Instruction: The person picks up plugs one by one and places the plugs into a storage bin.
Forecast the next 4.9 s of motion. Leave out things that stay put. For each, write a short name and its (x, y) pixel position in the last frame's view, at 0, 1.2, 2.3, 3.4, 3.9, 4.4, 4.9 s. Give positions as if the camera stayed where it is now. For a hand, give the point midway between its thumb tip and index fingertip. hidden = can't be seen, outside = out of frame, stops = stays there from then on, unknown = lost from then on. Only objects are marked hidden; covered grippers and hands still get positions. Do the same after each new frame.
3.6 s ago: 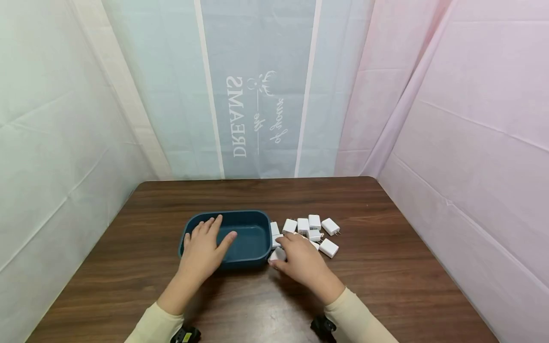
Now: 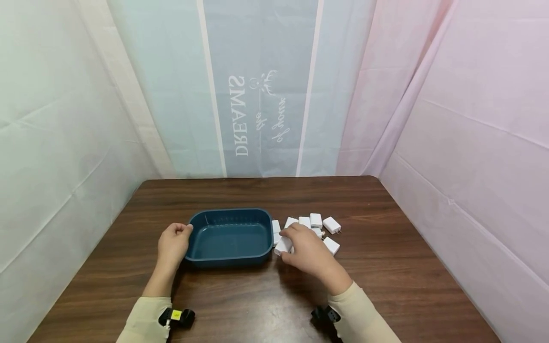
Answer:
white charger plug: (283, 246) (256, 236) (250, 239) (252, 244) stops
right hand: (284, 245) (256, 235) (249, 239) (253, 247) stops

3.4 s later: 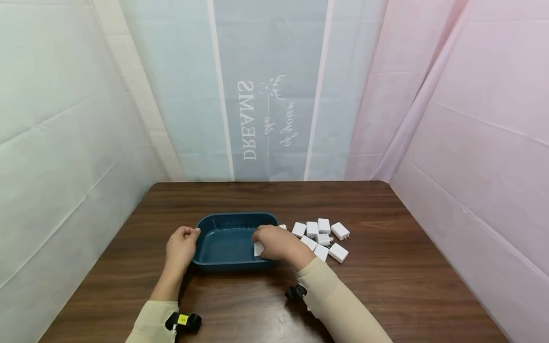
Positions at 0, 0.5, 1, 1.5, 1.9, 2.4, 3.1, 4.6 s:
right hand: (260, 252) (260, 252) (259, 253) (258, 253) (259, 244) (273, 231) (287, 226) (298, 231)

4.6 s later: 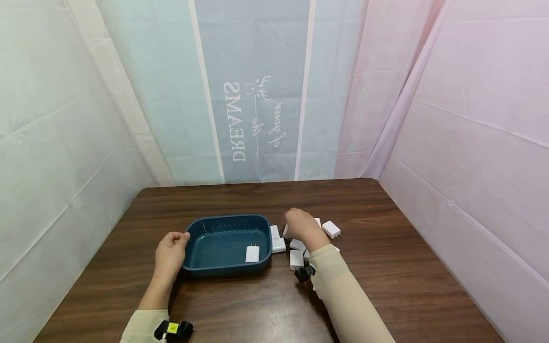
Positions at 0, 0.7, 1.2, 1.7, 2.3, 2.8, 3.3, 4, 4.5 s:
white charger plug: (287, 231) (286, 231) (284, 229) (282, 225) (275, 221) (264, 224) (251, 230) (240, 238) (232, 244)
right hand: (289, 231) (291, 232) (289, 228) (287, 222) (280, 219) (268, 221) (253, 228) (242, 236) (233, 243)

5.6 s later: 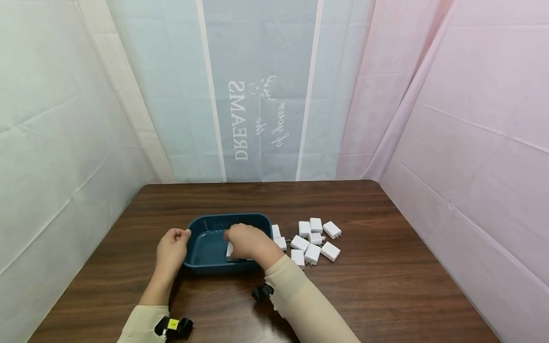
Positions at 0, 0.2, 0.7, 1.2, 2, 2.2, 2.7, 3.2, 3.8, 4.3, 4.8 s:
right hand: (229, 252) (230, 253) (236, 254) (240, 255) (239, 255) (238, 253) (242, 241) (255, 227) (268, 220) (279, 219) (280, 223)

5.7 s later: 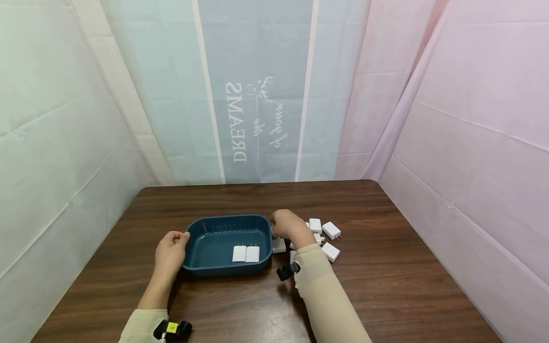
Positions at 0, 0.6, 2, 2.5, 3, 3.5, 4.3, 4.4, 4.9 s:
white charger plug: (274, 232) (273, 231) hidden hidden (273, 225) (276, 218) (270, 214) (268, 216) (257, 220)
right hand: (274, 233) (274, 232) (271, 228) (271, 229) (278, 226) (281, 218) (273, 216) (272, 217) (261, 222)

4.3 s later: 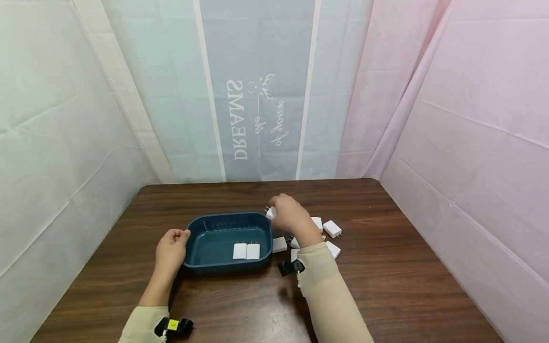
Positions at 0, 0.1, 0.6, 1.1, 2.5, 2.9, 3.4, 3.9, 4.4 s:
white charger plug: (271, 212) (268, 214) (258, 218) (253, 222) (247, 230) (248, 232) (247, 234) stops
right hand: (274, 214) (272, 215) (262, 220) (258, 222) (251, 231) (252, 230) (251, 232) stops

